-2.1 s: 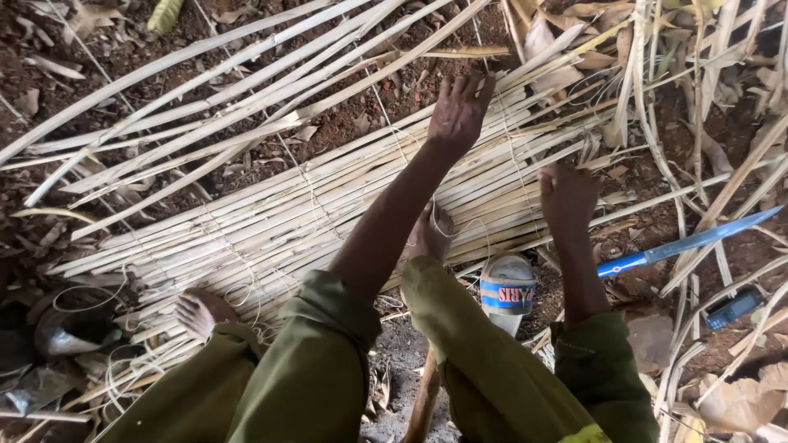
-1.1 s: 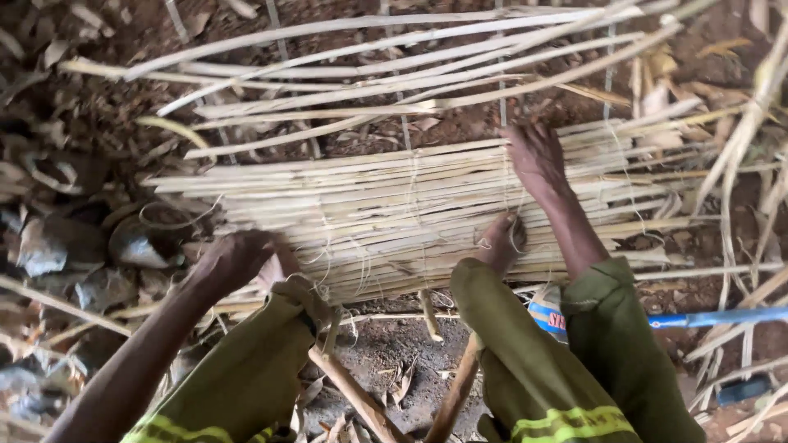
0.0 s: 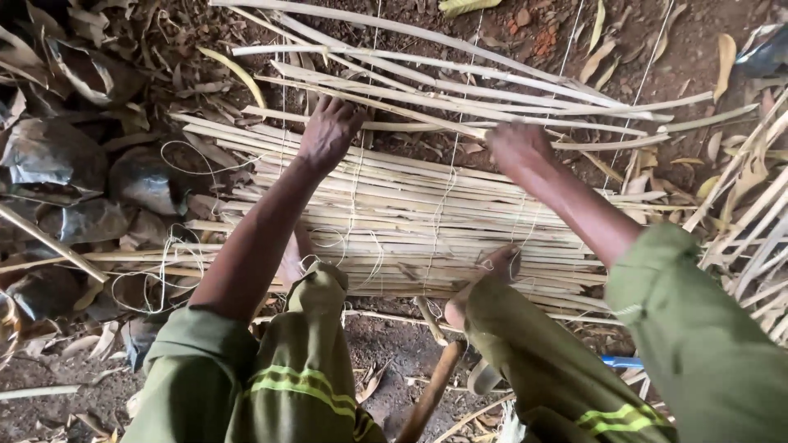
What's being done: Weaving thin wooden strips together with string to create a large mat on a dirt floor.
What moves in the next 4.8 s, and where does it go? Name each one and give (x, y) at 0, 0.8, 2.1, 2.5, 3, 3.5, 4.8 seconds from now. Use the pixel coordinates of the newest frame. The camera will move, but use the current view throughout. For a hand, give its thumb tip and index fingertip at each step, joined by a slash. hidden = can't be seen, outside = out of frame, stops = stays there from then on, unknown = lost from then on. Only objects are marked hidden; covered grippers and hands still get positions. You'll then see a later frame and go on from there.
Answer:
thin wooden strip with bent tip: (431, 128) (412, 148) (414, 140) (413, 139) (412, 140) (413, 152) (441, 150)
left hand: (354, 125)/(361, 123) (335, 135)/(343, 132) (261, 119)/(265, 115) (260, 120)/(263, 116) (257, 119)/(262, 117) (263, 122)/(268, 119) (279, 129)/(277, 122)
right hand: (495, 166)/(492, 151) (506, 128)/(504, 117) (403, 132)/(398, 123) (444, 138)/(438, 126) (583, 162)/(562, 165) (576, 164)/(568, 164) (290, 148)/(290, 154)

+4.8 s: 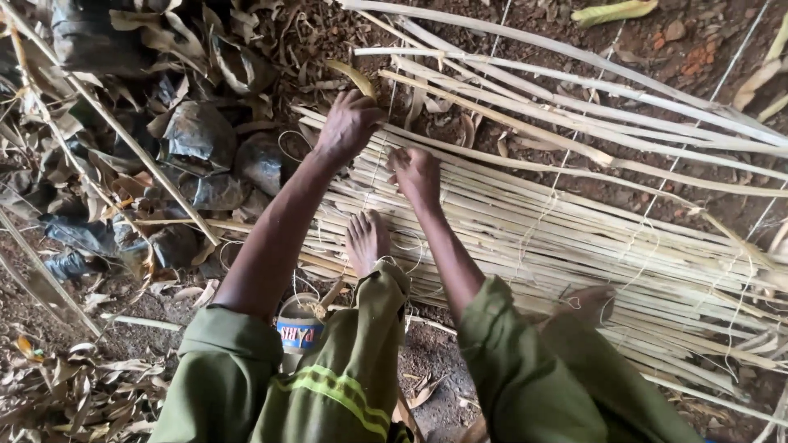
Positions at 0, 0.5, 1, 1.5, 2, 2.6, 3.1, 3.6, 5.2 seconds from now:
thin wooden strip with bent tip: (542, 167) (529, 165) (531, 157) (530, 159) (528, 156) (524, 153) (535, 163) (529, 152) (535, 154)
white binding string: (389, 166) (389, 141) (399, 86) (388, 90) (392, 98) (388, 97) (435, 141) hidden (551, 198)
right hand: (392, 150)/(391, 155) (393, 135)/(389, 134) (406, 89)/(401, 89) (396, 107)/(397, 105) (390, 106)/(391, 106) (395, 105)/(396, 101) (501, 201)/(486, 178) unknown

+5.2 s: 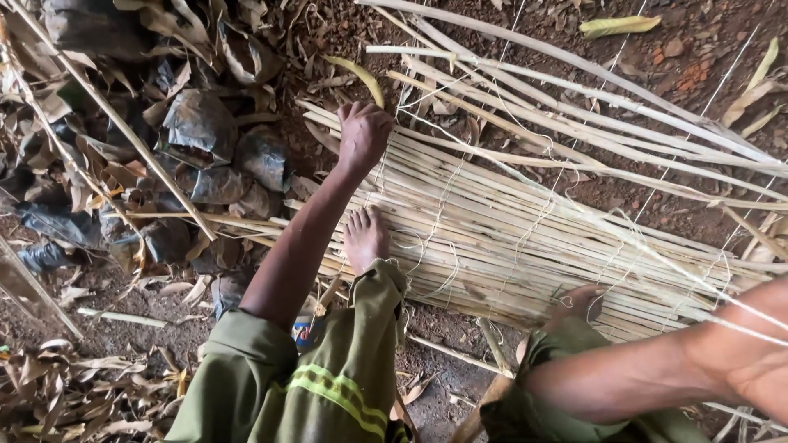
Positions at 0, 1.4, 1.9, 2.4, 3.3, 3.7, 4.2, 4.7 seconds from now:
long wooden strip with knot: (585, 158) (585, 158) (585, 158) (585, 158) (585, 158) (585, 158) (585, 158) (610, 166)
white binding string: (579, 209) (575, 295) (436, 101) (407, 156) (406, 164) (404, 167) (412, 218) (389, 225)
left hand: (391, 125)/(389, 132) (385, 117)/(387, 134) (395, 126)/(395, 127) (399, 125)/(397, 123) (393, 123)/(395, 121) (394, 124)/(394, 121) (398, 132)/(396, 118) (420, 86)/(421, 82)
right hand: (744, 352)/(753, 272) (665, 311)/(707, 315) (416, 139)/(415, 127) (410, 167)/(406, 164) (410, 196)/(403, 188) (406, 197)/(404, 191) (421, 255)/(419, 247) (399, 245)/(413, 257)

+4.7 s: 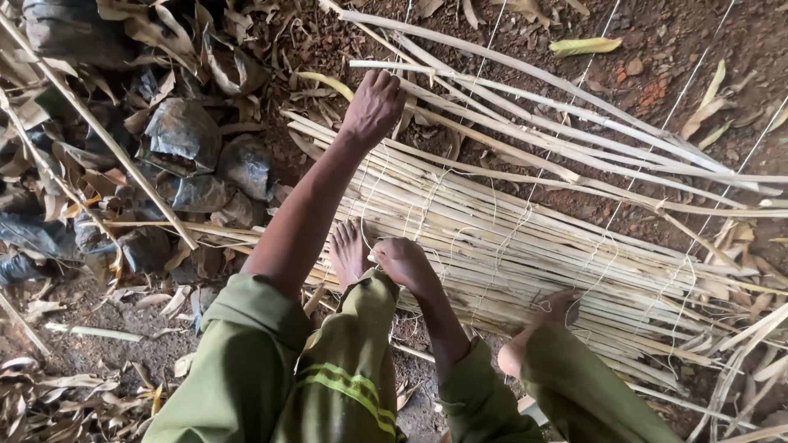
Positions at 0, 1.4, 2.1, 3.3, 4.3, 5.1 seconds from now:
long wooden strip with knot: (570, 176) (565, 183) (559, 182) stops
white binding string: (367, 234) (383, 224) (404, 221) (383, 118) (392, 112) (386, 112)
left hand: (396, 100)/(397, 96) (368, 125)/(368, 125) (380, 136)/(380, 137) (379, 136)/(377, 140) (383, 135)/(382, 136) (381, 135)/(380, 134)
right hand: (377, 253)/(391, 265) (393, 233)/(397, 227) (412, 219)/(400, 206) (388, 123)/(379, 121) (391, 118)/(390, 117) (390, 120)/(390, 119)

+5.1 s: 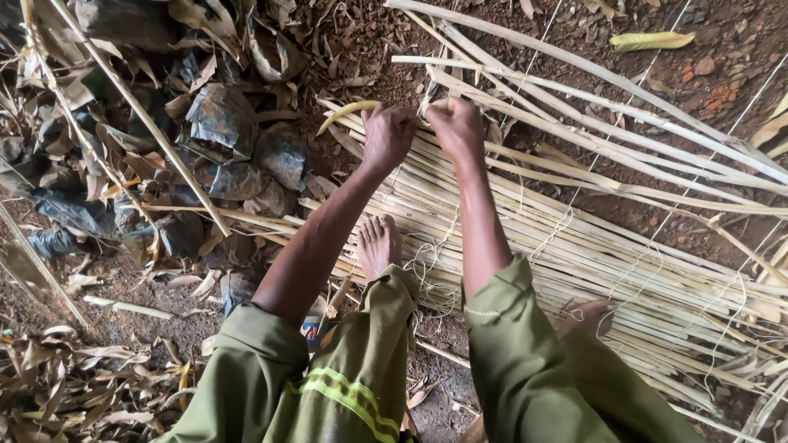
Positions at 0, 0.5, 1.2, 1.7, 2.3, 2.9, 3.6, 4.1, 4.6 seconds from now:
white binding string: (425, 105) (451, 108) (579, 234) (482, 144) (430, 137) (359, 207) (363, 224) (397, 175) (401, 189)
left hand: (416, 128)/(414, 127) (408, 125)/(408, 126) stops
right hand: (429, 114)/(429, 112) (479, 124)/(467, 120) (546, 203)/(574, 189) (457, 170)/(508, 125) (422, 158)/(419, 162) (354, 310)/(358, 314) (345, 271)/(322, 269) (356, 242)/(365, 236) (332, 283)/(334, 264)

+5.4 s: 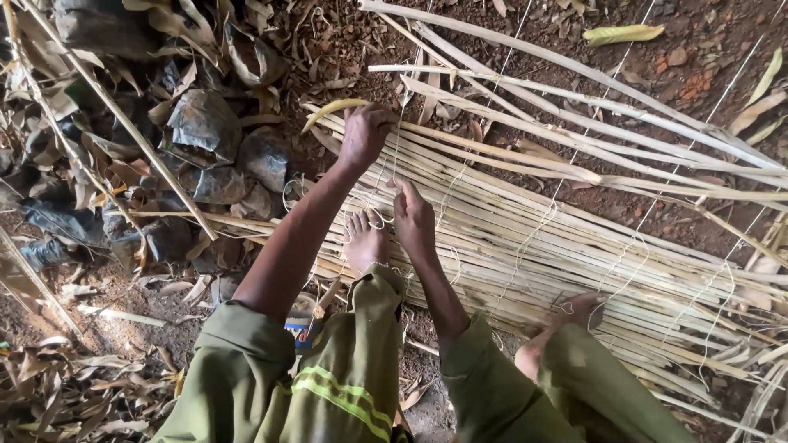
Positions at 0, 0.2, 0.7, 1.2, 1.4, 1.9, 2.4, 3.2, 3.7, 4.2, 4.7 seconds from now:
thin wooden strip with bent tip: (529, 171) (526, 184) (530, 177) (531, 170) (531, 170) (536, 178) (530, 193) stops
long wooden strip with knot: (591, 177) (584, 196) (592, 185) (600, 184) stops
white binding string: (395, 172) (399, 175) (387, 196) (384, 165) stops
white binding string: (443, 207) (443, 207) (443, 207) (443, 207) (443, 207) (518, 217) (570, 216) (504, 173) (495, 161) stops
left hand: (394, 128)/(398, 126) (396, 131)/(398, 127) (400, 125)/(395, 131) (396, 124)/(395, 127) (439, 146)/(438, 146) (460, 166)/(461, 166) (457, 174)/(455, 171) (460, 166)/(455, 165) stops
right hand: (401, 195)/(393, 182) (405, 204)/(397, 189) (397, 211)/(392, 202) (438, 203)/(438, 196) (480, 182)/(478, 184) (468, 202)/(461, 198) (480, 201)/(472, 193) (471, 165)/(469, 161) (461, 159)/(465, 156) (467, 155)/(470, 155) (465, 152)/(464, 154)

